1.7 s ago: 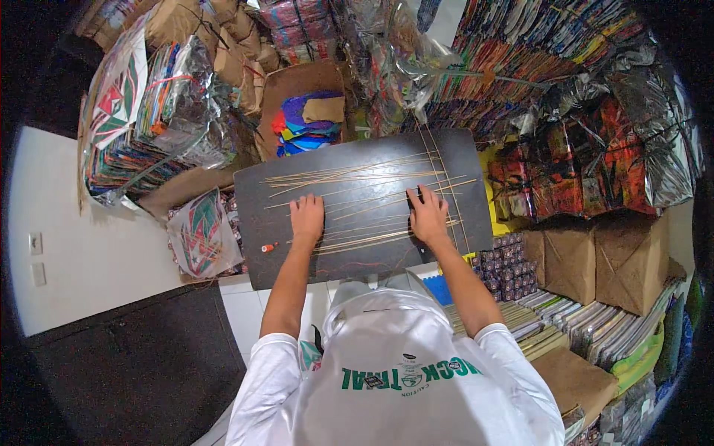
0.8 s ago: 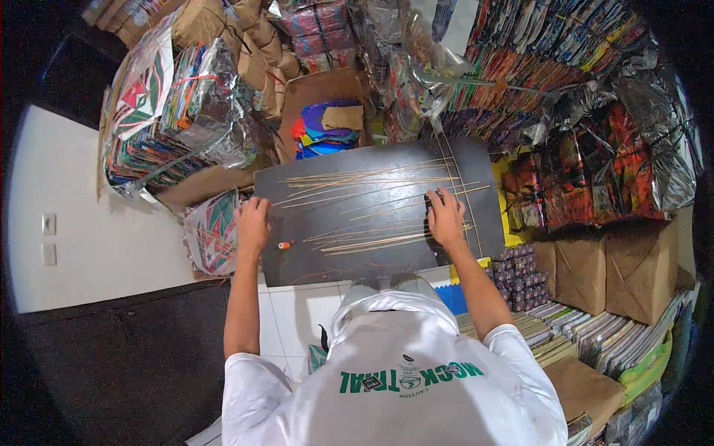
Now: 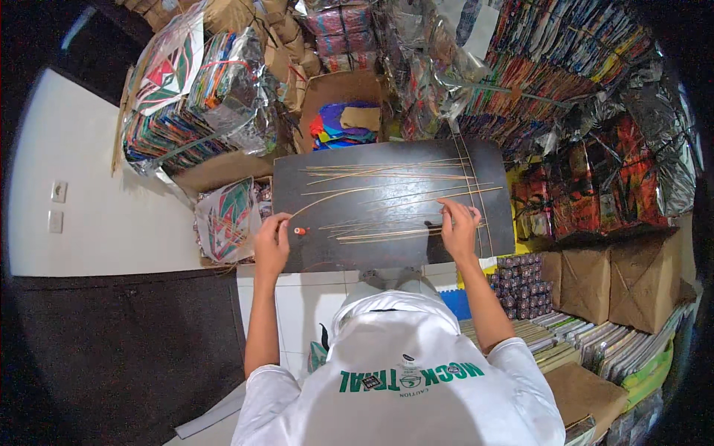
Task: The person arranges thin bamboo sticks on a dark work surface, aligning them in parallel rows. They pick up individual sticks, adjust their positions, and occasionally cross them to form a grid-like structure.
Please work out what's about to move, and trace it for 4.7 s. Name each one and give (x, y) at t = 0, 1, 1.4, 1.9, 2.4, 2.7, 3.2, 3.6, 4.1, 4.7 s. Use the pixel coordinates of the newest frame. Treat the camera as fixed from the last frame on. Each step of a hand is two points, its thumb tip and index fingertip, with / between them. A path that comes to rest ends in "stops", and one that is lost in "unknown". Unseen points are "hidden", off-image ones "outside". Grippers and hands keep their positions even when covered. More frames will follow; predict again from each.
long thin bamboo stick: (359, 190) (458, 246) (472, 248) (468, 243) (458, 176) (470, 165) (462, 167) (451, 189) (509, 224) (542, 264)
thin bamboo stick: (390, 210) (390, 210) (390, 210) (433, 215) (433, 223) (424, 227) (393, 237) (384, 253) (405, 249) (479, 238)
left hand: (285, 224)/(287, 218) (368, 216)/(366, 207) (387, 217)/(387, 215) (387, 219)/(385, 215) (382, 221)/(379, 220) (380, 248)/(381, 249) (339, 277)/(351, 271) (328, 284)/(339, 283) (339, 259)/(339, 252) (374, 230)/(376, 228)
right hand: (446, 212)/(442, 203) (476, 263)/(473, 255) (485, 270)/(483, 262) (481, 259)/(478, 253) (472, 232)/(467, 229) (458, 208)/(450, 210) (449, 202)/(442, 204) (446, 219)/(440, 222) (491, 236)/(486, 235) (528, 262)/(526, 260)

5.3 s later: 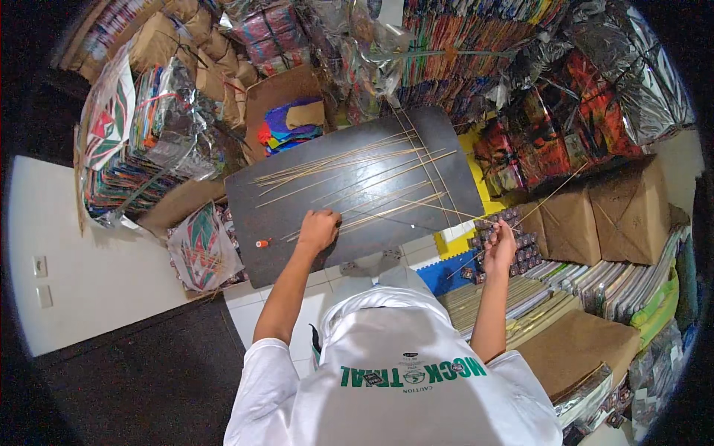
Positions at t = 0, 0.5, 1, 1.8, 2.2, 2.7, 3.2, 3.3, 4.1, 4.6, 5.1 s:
long thin bamboo stick: (519, 221) (514, 219) (516, 220) (508, 213) (505, 211) (500, 208) (503, 206) (499, 203) (348, 158) (288, 196) (266, 227)
thin bamboo stick: (441, 207) (438, 209) (437, 210) (432, 209) (431, 207) (426, 206) (422, 207) (415, 205) (334, 226) (298, 249) (296, 264)
left hand: (334, 228)/(337, 220) (332, 222)/(333, 217) (332, 214)/(333, 211) (340, 215)/(337, 215) (334, 216)/(331, 207) (285, 197)/(283, 191) (297, 184)/(295, 180) (294, 180)/(294, 175) (332, 233)/(333, 227) (292, 270)/(295, 259) (292, 284)/(295, 271)
right hand: (505, 223)/(501, 221) (500, 221)/(496, 219) (500, 222)/(496, 219) (492, 216)/(488, 215) (490, 214)/(486, 212) (487, 212)/(482, 209) (487, 213)/(483, 210) (484, 210)/(479, 206) (347, 207)/(341, 212) (318, 229)/(308, 230) (295, 247)/(291, 252)

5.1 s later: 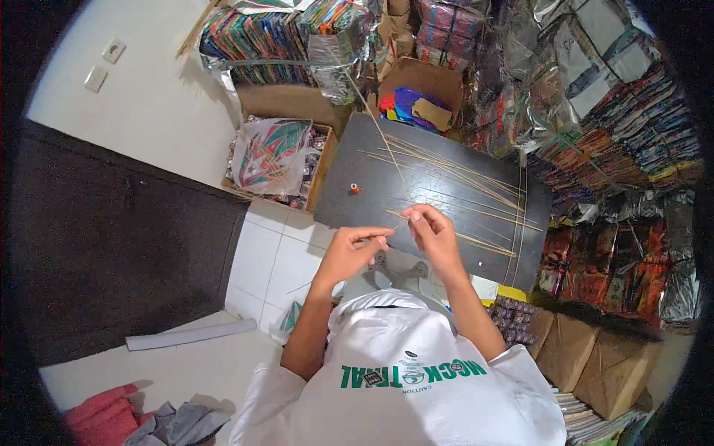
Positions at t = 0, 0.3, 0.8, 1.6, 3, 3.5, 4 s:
long thin bamboo stick: (402, 178) (435, 160) (433, 152) (389, 177) (364, 207) stops
thin bamboo stick: (398, 226) (386, 226) (374, 218) (387, 216) (383, 221) stops
left hand: (385, 241)/(391, 232) (341, 258)/(346, 258) (308, 252)/(308, 253) (376, 230)/(380, 226) (381, 229)/(383, 223) (378, 230)/(379, 223) (375, 226)/(377, 219)
right hand: (416, 213)/(406, 215) (441, 194)/(433, 196) (440, 189)/(431, 190) (406, 211)/(395, 206) (397, 229)/(392, 221) (390, 231)/(389, 224) (389, 230)/(387, 222)

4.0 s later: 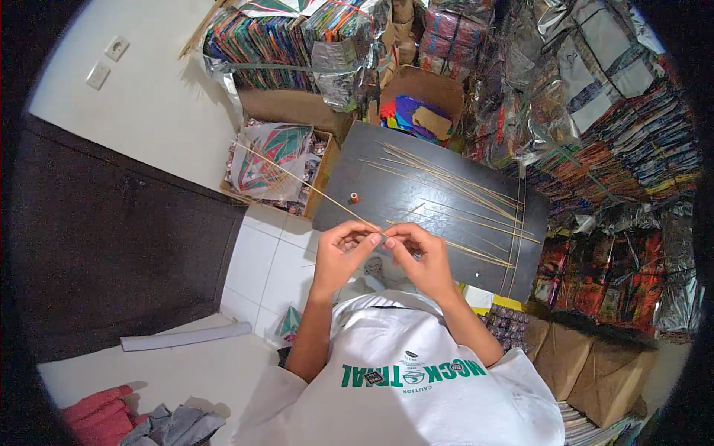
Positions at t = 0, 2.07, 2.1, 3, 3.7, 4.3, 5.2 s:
long thin bamboo stick: (363, 220) (357, 221) (357, 219) (360, 225) (360, 226) (353, 222) (328, 226)
thin bamboo stick: (382, 232) (380, 234) (379, 234) (382, 237) (382, 237) (381, 237) (285, 227)
left hand: (375, 238)/(377, 231) (374, 239)/(375, 233) (374, 239)/(375, 233) (376, 243)/(378, 236) (379, 245)/(378, 235) (376, 244)/(376, 235) (280, 210)/(286, 207)
right hand: (389, 242)/(387, 235) (389, 244)/(386, 239) (389, 244)/(386, 239) (392, 247)/(390, 238) (391, 248)/(390, 239) (390, 248)/(388, 240) (423, 259)/(420, 260)

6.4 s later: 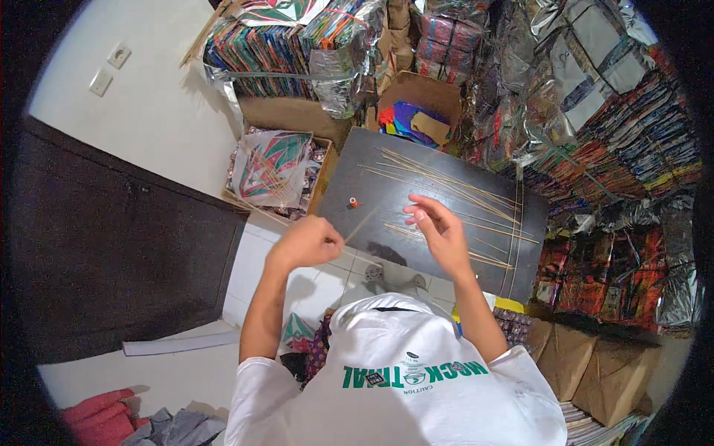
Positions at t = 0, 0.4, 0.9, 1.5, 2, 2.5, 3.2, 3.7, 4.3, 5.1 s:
long thin bamboo stick: (312, 236) (314, 242) (299, 246) (259, 261) (235, 295) (240, 274) (234, 238) (266, 253) (336, 245) (392, 255)
thin bamboo stick: (351, 236) (362, 262) (349, 261) (315, 263) (271, 279) (259, 253) (250, 240) (289, 256) (353, 249) (415, 275)
left hand: (333, 249)/(332, 245) (343, 268)/(336, 266) (329, 272)/(324, 273) (294, 282)/(291, 284) (267, 293)/(267, 294) (263, 268)/(262, 268) (250, 245)/(249, 242) (290, 263)/(290, 259) (353, 256)/(354, 254) (416, 278)/(418, 274)
right hand: (419, 211)/(411, 203) (422, 200)/(415, 203) (410, 190)/(402, 195) (370, 191)/(366, 195) (359, 179)/(360, 175) (344, 162)/(348, 162) (330, 124)/(323, 128) (606, 309)/(600, 297) (605, 370)/(606, 361) (443, 306)/(453, 277)

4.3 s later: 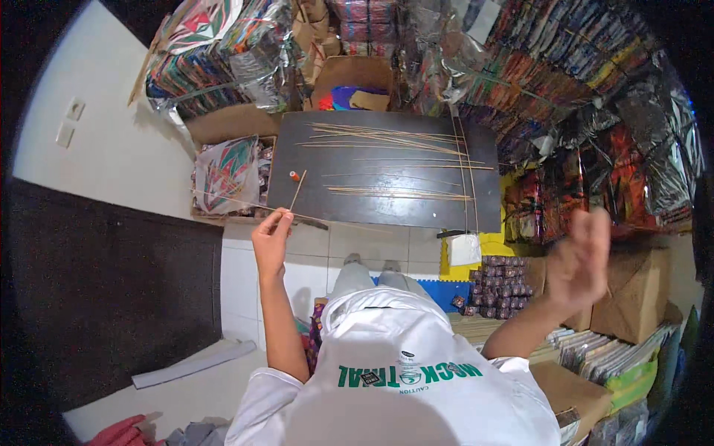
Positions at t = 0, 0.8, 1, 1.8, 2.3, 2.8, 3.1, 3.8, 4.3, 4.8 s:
long thin bamboo stick: (273, 210) (315, 196) (325, 199) (321, 191) (308, 187) (345, 188) (333, 186) (330, 181) (339, 176) (348, 183)
thin bamboo stick: (290, 210) (342, 210) (345, 214) (339, 203) (322, 192) (359, 208) (349, 196) (350, 191) (353, 187) (362, 194)
left hand: (292, 215)/(293, 214) (343, 211)/(346, 208) (349, 216)/(353, 213) (341, 206)/(343, 205) (322, 197)/(326, 195) (360, 209)/(366, 206) (348, 200)/(353, 197) (346, 193)/(351, 186) (349, 187)/(356, 184) (359, 197)/(365, 193)
right hand: (590, 241)/(588, 233) (373, 229)/(375, 196) (365, 225)/(373, 194) (362, 227)/(369, 220) (388, 216)/(394, 212) (371, 215)/(375, 208) (378, 217)/(382, 211) (377, 210)/(381, 205) (367, 204)/(370, 197) (375, 197)/(379, 191)

